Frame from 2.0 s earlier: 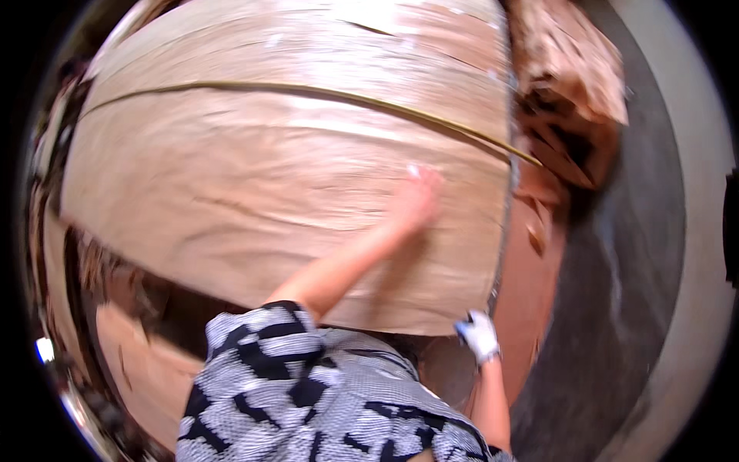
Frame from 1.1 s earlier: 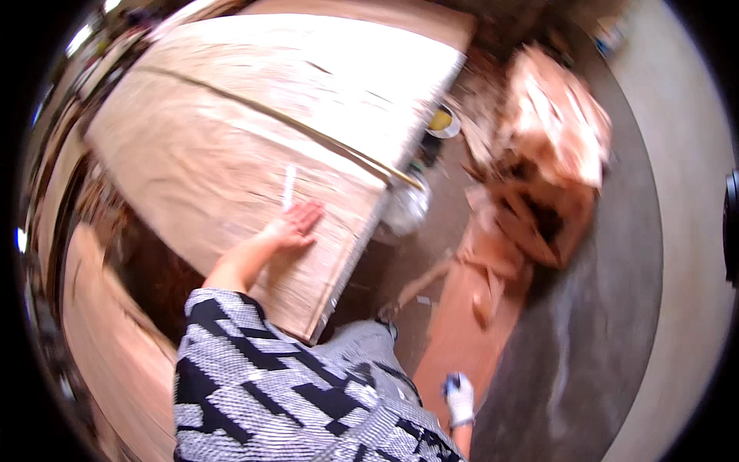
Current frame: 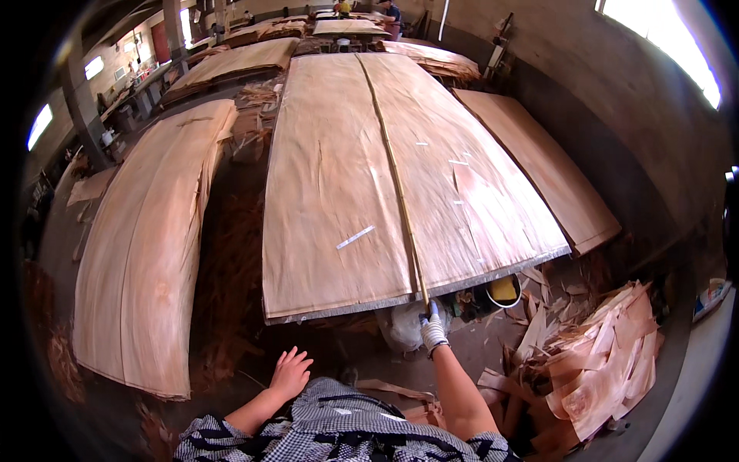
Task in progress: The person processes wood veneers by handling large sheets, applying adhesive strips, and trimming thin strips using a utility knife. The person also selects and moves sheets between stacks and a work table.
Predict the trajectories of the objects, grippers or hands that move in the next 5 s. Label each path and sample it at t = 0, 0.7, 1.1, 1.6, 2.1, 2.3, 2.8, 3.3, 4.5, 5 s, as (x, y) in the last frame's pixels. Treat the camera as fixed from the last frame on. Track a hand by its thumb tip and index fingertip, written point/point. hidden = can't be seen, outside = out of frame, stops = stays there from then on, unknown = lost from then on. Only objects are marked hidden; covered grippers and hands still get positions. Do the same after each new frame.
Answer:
long bamboo pole: (389, 156) (345, 219) (235, 329) (269, 260) (452, 325) (448, 328) (418, 303) (497, 268) hidden hidden
large veneer sheet with white tape strips: (387, 173) (387, 173) (387, 173) (362, 174) (371, 165) (365, 163) (394, 173) (461, 176) (541, 174) (552, 168)
utility knife: hidden hidden hidden hidden hidden hidden hidden hidden (618, 220) (623, 201)
left hand: (308, 374)/(311, 363) (304, 330)/(305, 319) (264, 301)/(253, 287) (355, 276)/(353, 264) (271, 296)/(283, 295) (283, 308)/(290, 309) (296, 307)/(301, 309) (422, 265)/(425, 268) (558, 239)/(558, 243) (546, 250)/(550, 254)
right hand: (422, 316)/(430, 299) (386, 345)/(384, 333) (409, 411)/(408, 404) (420, 411)/(419, 404) (503, 414)/(506, 412) (471, 383)/(474, 381) (431, 292)/(432, 298) (536, 251)/(533, 257) (614, 221)/(613, 221) (620, 202)/(619, 203)

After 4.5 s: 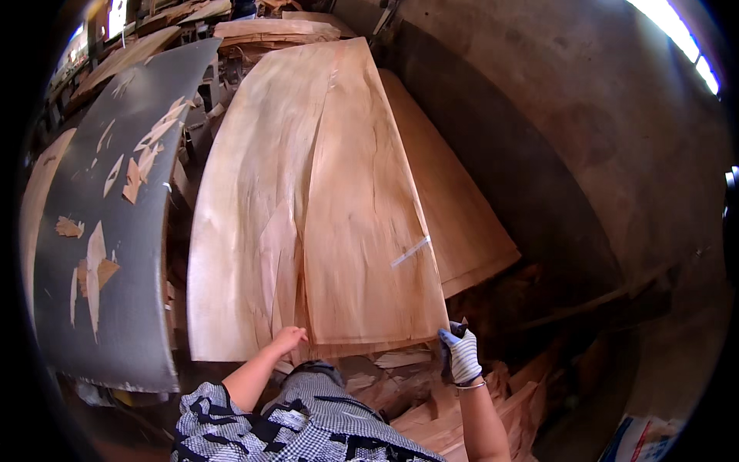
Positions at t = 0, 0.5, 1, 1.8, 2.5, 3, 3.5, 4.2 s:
large veneer sheet with white tape strips: (318, 196) (399, 171) (419, 177) (388, 204) (406, 206) (405, 199) (394, 196) (400, 225)
utility knife: (457, 329) (516, 261) (518, 239) hidden hidden hidden hidden hidden
left hand: (303, 334)/(305, 340) (331, 324)/(347, 328) (389, 311)/(390, 311) (398, 332)/(389, 339) (361, 339)/(361, 339) (353, 335)/(349, 333) (350, 318)/(344, 320) (361, 318)/(361, 320)
right hand: (442, 332)/(443, 328) (507, 263)/(505, 263) (511, 240)/(510, 241) (497, 257)/(499, 257) (487, 279)/(491, 281) (493, 269)/(495, 270) (485, 258)/(487, 259) (492, 262)/(492, 260)

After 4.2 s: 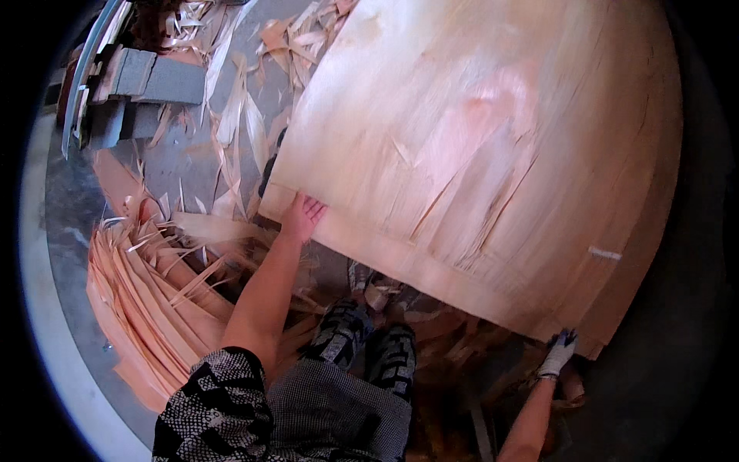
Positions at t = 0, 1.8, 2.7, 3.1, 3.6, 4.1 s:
long bamboo pole: hidden (521, 312) (633, 237) (667, 216) (646, 31) hidden
large veneer sheet with white tape strips: (497, 104) (540, 84) outside stops
narrow torn veneer strip: hidden hidden (423, 249) (421, 324) hidden hidden
left hand: (300, 191)/(309, 193) (399, 261)/(409, 239) (414, 277)/(403, 269) (369, 346)/(361, 322) (333, 352)/(330, 334) (190, 310)/(198, 300)
right hand: (565, 331)/(571, 326) (516, 318)/(515, 319) (540, 385)/(539, 389) (539, 403)/(535, 408) (550, 370)/(548, 381) (168, 198)/(187, 226)

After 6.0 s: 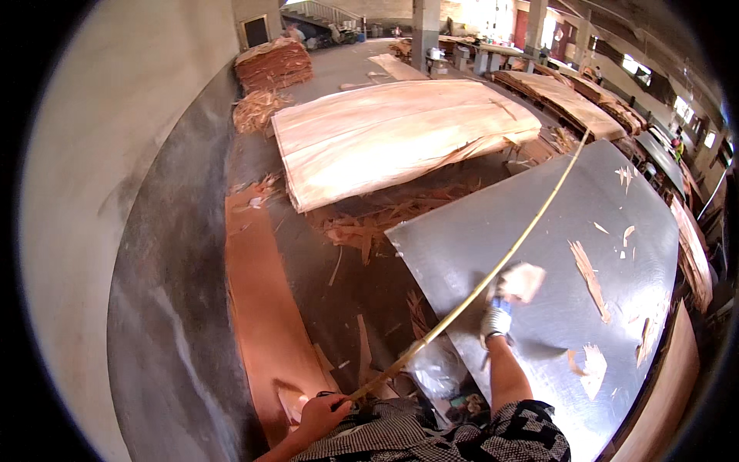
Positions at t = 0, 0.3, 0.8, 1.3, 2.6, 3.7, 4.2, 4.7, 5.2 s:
long bamboo pole: (499, 268) (429, 192) (364, 163) (374, 142) (365, 124) (362, 129) (362, 129) (362, 129) hidden
large veneer sheet with a triangular hole: (404, 129) (404, 129) (404, 129) (404, 129) (404, 129) (354, 162) (358, 148) (366, 157) (376, 154)
utility knife: hidden hidden hidden (333, 164) (306, 146) (288, 215) (283, 167) (281, 192) hidden
bunch of veneer scraps: (520, 283) (386, 226) hidden hidden hidden hidden hidden hidden hidden
left hand: (348, 405)/(345, 402) (289, 320)/(290, 323) (234, 282)/(235, 271) (243, 205)/(242, 211) (280, 148)/(279, 154) (271, 162)/(276, 165) (304, 164)/(305, 166) (310, 178)/(307, 180) (301, 139)/(303, 140)
right hand: (493, 307)/(494, 297) (400, 272)/(402, 259) (317, 209)/(320, 210) (341, 153)/(341, 157) (313, 137)/(315, 139) (303, 218)/(301, 220) (289, 171)/(294, 170) (281, 188)/(284, 190) (280, 173)/(283, 174)

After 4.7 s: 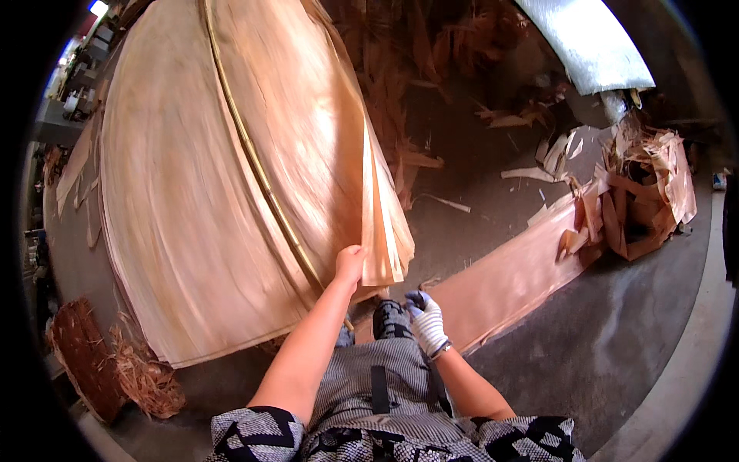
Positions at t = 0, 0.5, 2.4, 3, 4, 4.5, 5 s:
long bamboo pole: (239, 127) hidden (271, 349) (298, 326) hidden hidden hidden
large veneer sheet with a triangular hole: (254, 156) (257, 136) (233, 168) (226, 175) (275, 107) (370, 47) (503, 17)
left hand: (362, 250)/(365, 255) (231, 295)/(232, 288) unknown
right hand: (406, 305)/(405, 298) (322, 325)/(320, 318) (286, 354)/(281, 351) (300, 335)/(297, 316) (538, 305)/(544, 296) (621, 256)/(628, 250) (669, 187)/(672, 180)

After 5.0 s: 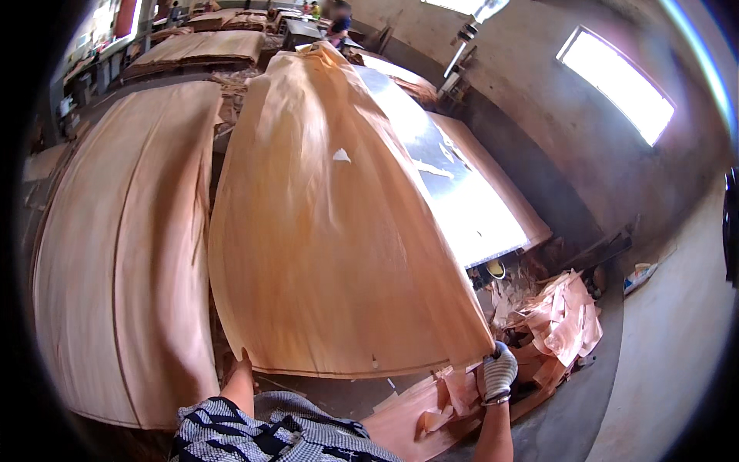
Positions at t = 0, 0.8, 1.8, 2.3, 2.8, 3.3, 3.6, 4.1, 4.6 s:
long bamboo pole: hidden hidden (489, 238) (502, 242) (500, 235) (499, 228) (498, 225) (499, 243) (496, 220)
large veneer sheet with a triangular hole: (335, 208) (397, 170) (421, 169) (425, 169) (424, 173) (432, 169) (434, 173) (437, 178) (430, 169)
left hand: (247, 349)/(244, 367) (305, 287)/(302, 286) (329, 301)/(320, 300) (329, 308)/(321, 307) (352, 307)/(343, 305) (362, 283)/(354, 283) (371, 280)/(363, 279) (377, 281)/(373, 282) (377, 284)/(369, 285)
right hand: (485, 354)/(491, 345) (481, 247)/(480, 247) (500, 258)/(501, 260) (507, 249)/(506, 252) (504, 244)/(504, 243) (502, 232)/(503, 234) (500, 232)/(499, 234) (502, 246)/(504, 243) (497, 241)/(496, 239)

